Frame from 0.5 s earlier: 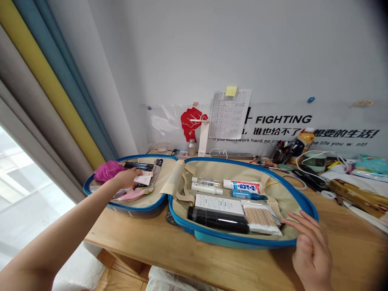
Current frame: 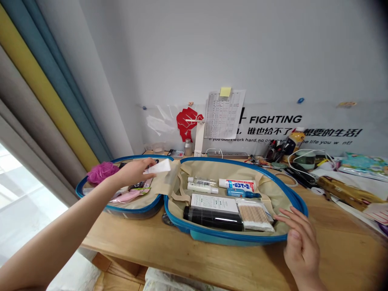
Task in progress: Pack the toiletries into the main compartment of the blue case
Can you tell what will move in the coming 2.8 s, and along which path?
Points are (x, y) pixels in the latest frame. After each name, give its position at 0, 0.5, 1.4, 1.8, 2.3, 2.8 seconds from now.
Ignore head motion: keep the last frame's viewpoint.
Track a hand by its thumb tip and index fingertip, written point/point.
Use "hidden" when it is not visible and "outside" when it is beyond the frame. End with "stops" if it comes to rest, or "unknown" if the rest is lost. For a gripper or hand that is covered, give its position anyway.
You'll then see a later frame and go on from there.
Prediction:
small white tube: (158, 167) (200, 189) stops
small peach-pink tube: (141, 174) (141, 174) (143, 174) (147, 170) (204, 169) (205, 174)
left hand: (155, 175)/(154, 167) (193, 192)/(193, 183) (144, 176)/(145, 171) (148, 173)/(147, 168) (202, 173)/(202, 167) (205, 177)/(205, 171)

